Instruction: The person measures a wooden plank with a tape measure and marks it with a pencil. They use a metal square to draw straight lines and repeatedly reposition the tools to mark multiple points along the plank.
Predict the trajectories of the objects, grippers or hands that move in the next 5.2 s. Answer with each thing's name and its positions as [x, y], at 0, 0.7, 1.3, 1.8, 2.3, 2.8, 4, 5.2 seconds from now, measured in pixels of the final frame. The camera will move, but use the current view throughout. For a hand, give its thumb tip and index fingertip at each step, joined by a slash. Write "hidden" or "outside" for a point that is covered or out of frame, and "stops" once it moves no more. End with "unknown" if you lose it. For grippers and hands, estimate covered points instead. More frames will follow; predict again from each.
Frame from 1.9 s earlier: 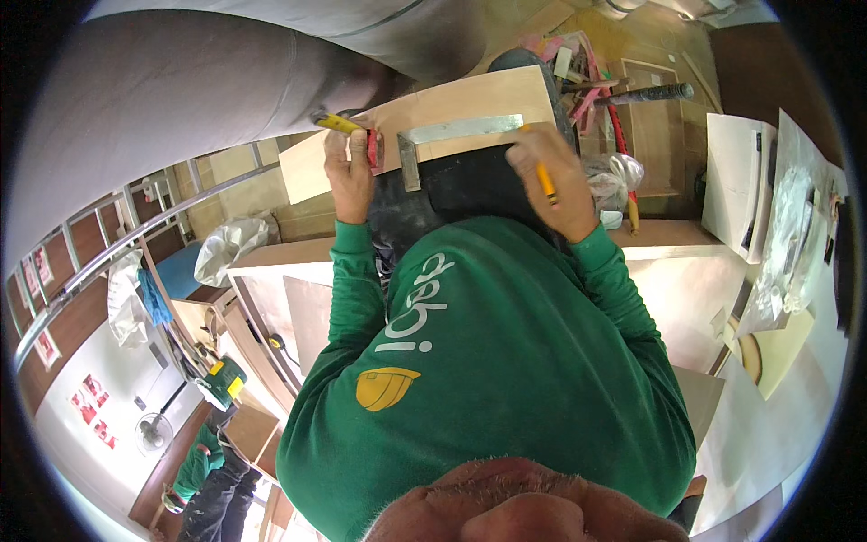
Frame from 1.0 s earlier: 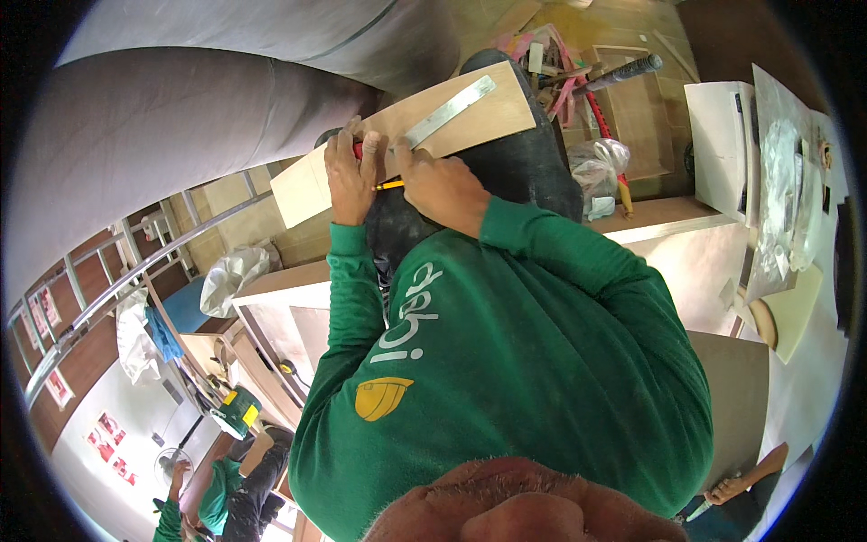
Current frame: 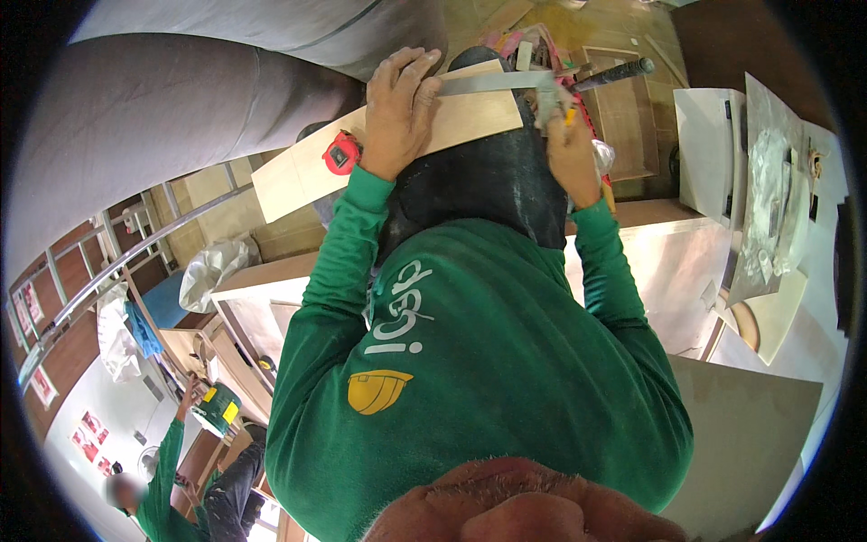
light wooden plank: [385, 135] [376, 142] [376, 145] [391, 146] [388, 145] [397, 145] [398, 147] [387, 142]
metal try square: [508, 81] [480, 87] [483, 88] [486, 88] [483, 90] [490, 92] [479, 97] [487, 92]
yellow pencil: [569, 118] [538, 102] [539, 105] [540, 105] [580, 111] [556, 96] [513, 95] [549, 105]
left hand: [439, 85]/[435, 54] [428, 108]/[423, 92] [431, 110]/[426, 96] [456, 103]/[444, 77] [459, 105]/[450, 83] [470, 104]/[461, 76] [470, 106]/[460, 78] [455, 114]/[441, 76]
right hand: [552, 115]/[550, 94] [520, 99]/[523, 90] [521, 100]/[521, 93] [520, 103]/[522, 91] [569, 86]/[559, 101] [526, 97]/[529, 95] [493, 100]/[500, 95] [523, 102]/[526, 90]

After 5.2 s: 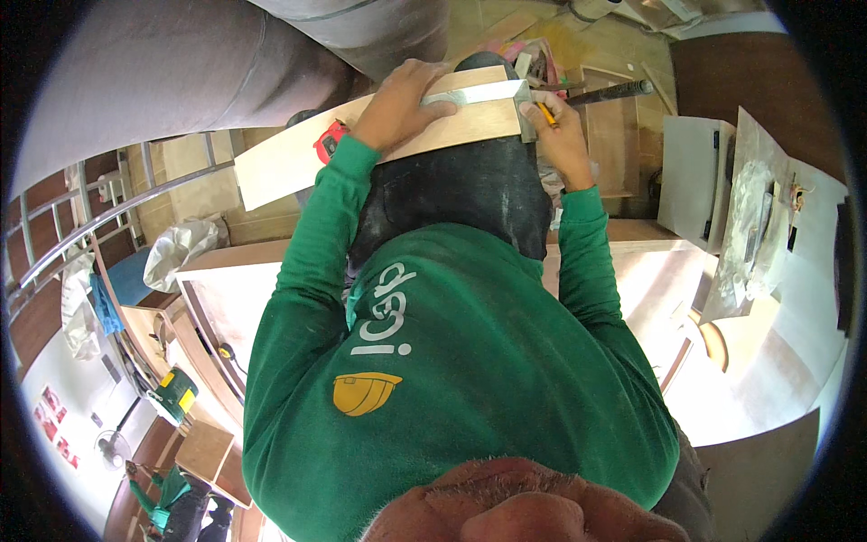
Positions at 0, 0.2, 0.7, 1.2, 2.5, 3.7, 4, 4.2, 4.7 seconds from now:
metal try square: [488, 92] [528, 62] [538, 91] [551, 110] [546, 93] [547, 93] [547, 95] [545, 97] [551, 91]
yellow pencil: [546, 114] [599, 112] [611, 122] [617, 142] [612, 121] [612, 121] [610, 125] [603, 127] [614, 123]
left hand: [453, 108]/[445, 70] [394, 109]/[383, 72] [433, 121]/[429, 101] [460, 126]/[456, 100] [478, 91]/[487, 85] [505, 95]/[502, 62] [502, 97]/[507, 66] [499, 100]/[509, 73] [501, 92]/[517, 70]
right hand: [521, 107]/[524, 97] [578, 90]/[574, 85] [587, 102]/[580, 96] [598, 123]/[592, 118] [590, 101]/[586, 97] [593, 103]/[588, 99] [593, 106]/[587, 102] [585, 109]/[582, 107] [593, 105]/[587, 99]

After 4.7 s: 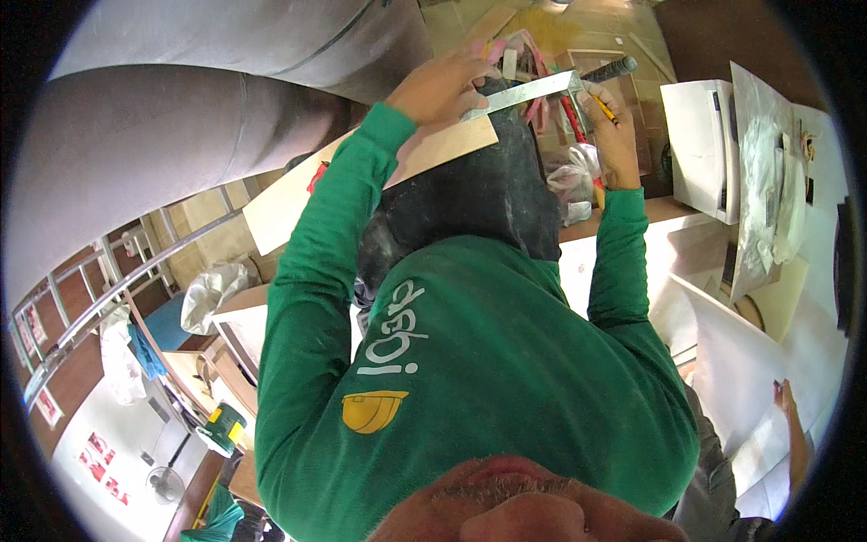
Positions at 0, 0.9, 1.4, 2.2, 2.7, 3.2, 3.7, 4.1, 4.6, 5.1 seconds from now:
red tape measure: [318, 176] [318, 176] [340, 179] [441, 229] [512, 220] [504, 221] stops
metal try square: [535, 89] [484, 151] [466, 106] [566, 68] [570, 89] [562, 75] [545, 85] [463, 102] [509, 81] [423, 129]
yellow pencil: [606, 110] [526, 127] [548, 109] [608, 111] [624, 139] [617, 130] [600, 121] [525, 97] [582, 111] [492, 139]
left hand: [484, 102]/[496, 75] [467, 159]/[474, 143] [359, 183]/[337, 158] [459, 255]/[441, 202] [508, 246]/[527, 200] [513, 255]/[515, 193] [454, 179]/[438, 144] [376, 133]/[361, 129] [386, 137]/[368, 125] [401, 116]/[413, 106]
right hand: [580, 95]/[574, 89] [498, 137]/[497, 103] [514, 101]/[513, 104] [582, 78]/[571, 83] [597, 111]/[591, 112] [586, 97]/[580, 96] [578, 112]/[570, 103] [496, 98]/[496, 87] [552, 100]/[550, 91] [465, 141]/[468, 130]

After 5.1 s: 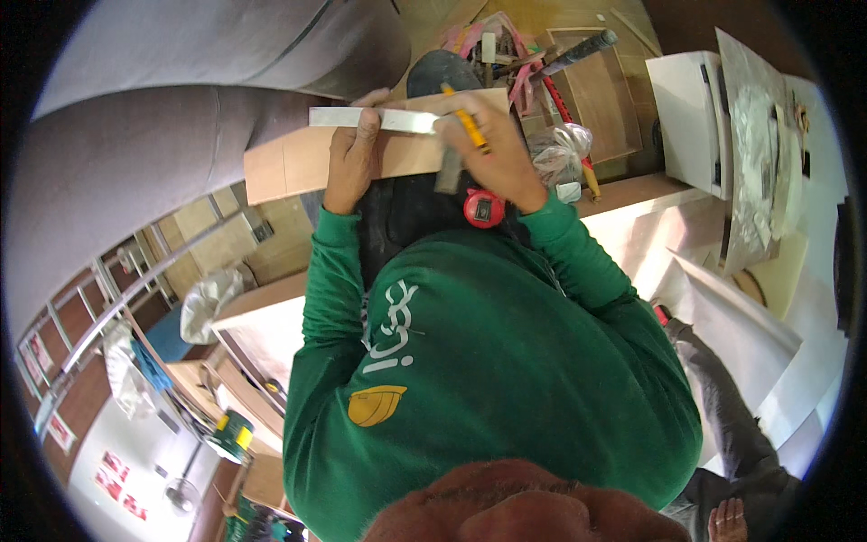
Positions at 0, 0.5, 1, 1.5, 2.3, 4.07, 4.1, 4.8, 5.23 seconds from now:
red tape measure: [484, 209] [484, 209] [484, 207] [485, 210] [473, 223] [487, 231] stops
metal try square: [397, 121] [311, 120] [371, 111] [361, 154] stops
yellow pencil: [469, 125] [558, 117] [515, 191] [510, 209] [534, 121] [525, 109] [525, 109] [527, 112] [533, 115]
left hand: [373, 110]/[386, 97] [321, 110]/[323, 114] [396, 116]/[369, 90] [482, 249]/[481, 184] [485, 203]/[476, 199] [494, 191]/[507, 202] stops
right hand: [440, 129]/[442, 118] [532, 108]/[535, 99] [479, 213]/[510, 173] [478, 227]/[501, 199] [503, 116]/[512, 122] [495, 105]/[492, 102] [495, 105]/[493, 102] [497, 104]/[498, 103] [505, 101]/[504, 99]

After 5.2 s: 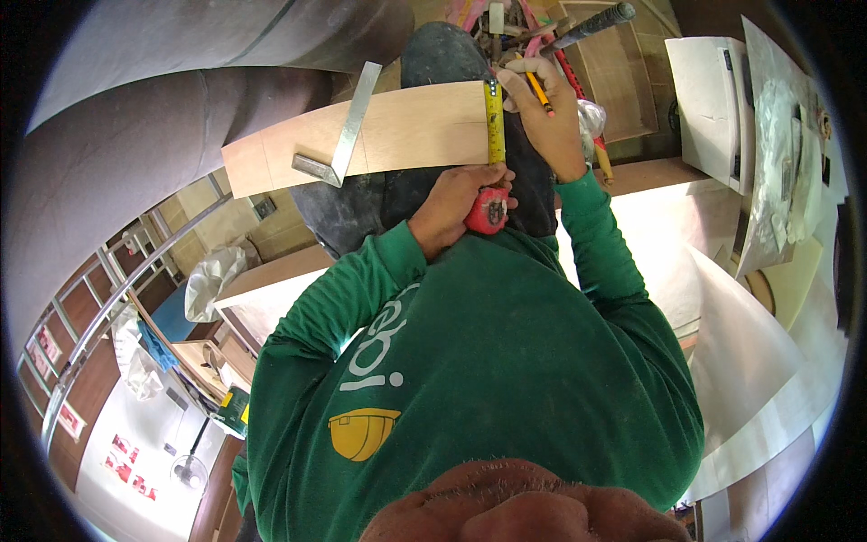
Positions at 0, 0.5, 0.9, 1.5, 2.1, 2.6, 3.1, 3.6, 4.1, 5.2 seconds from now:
red tape measure: [489, 210] [485, 211] [480, 211] [472, 211] [501, 218] [511, 213] [504, 219] [494, 223] stops
yellow pencil: [538, 91] [542, 114] [508, 156] [496, 166] [522, 161] [531, 158] [535, 163] [522, 173] [515, 170] [515, 177]
left hand: [499, 166]/[507, 176] [498, 165]/[508, 176] [492, 169]/[507, 171] [488, 166]/[505, 169] [513, 170]/[531, 174] [513, 169]/[530, 176] [513, 178]/[529, 176] [501, 178]/[519, 183] stops
right hand: [507, 75]/[506, 73] [535, 109]/[532, 95] [495, 158]/[504, 134] [482, 164]/[497, 140] [509, 162]/[522, 139] [518, 152]/[528, 133] [522, 156]/[531, 138] [511, 169]/[520, 153] [504, 167]/[516, 150] [502, 169]/[514, 150]

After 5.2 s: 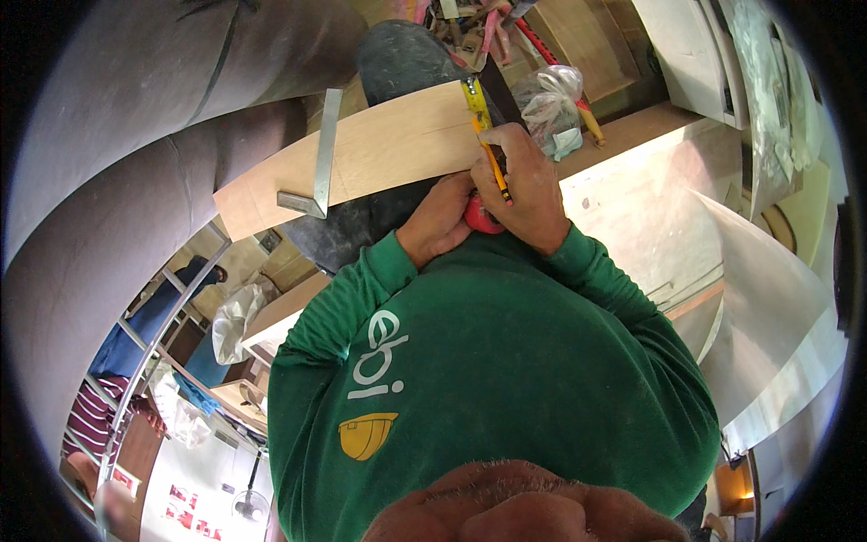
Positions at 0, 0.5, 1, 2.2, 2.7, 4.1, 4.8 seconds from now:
red tape measure: [482, 215] [493, 209] [472, 208] [482, 28] [479, 28] [441, 59] [439, 64]
yellow pencil: [494, 165] [553, 126] [584, 112] [511, 175] [506, 176] [517, 169] [512, 168]
left hand: [480, 166]/[503, 164] [490, 164]/[511, 176] [497, 162]/[506, 183] [443, 83]/[432, 72] [436, 77]/[423, 68] [436, 79]/[459, 56] [439, 81]/[483, 17]
right hand: [479, 160]/[486, 138] [539, 116]/[541, 98] [555, 76]/[537, 64] [485, 177]/[494, 162] [479, 175]/[490, 159] [481, 149]/[489, 141] [478, 152]/[486, 144]

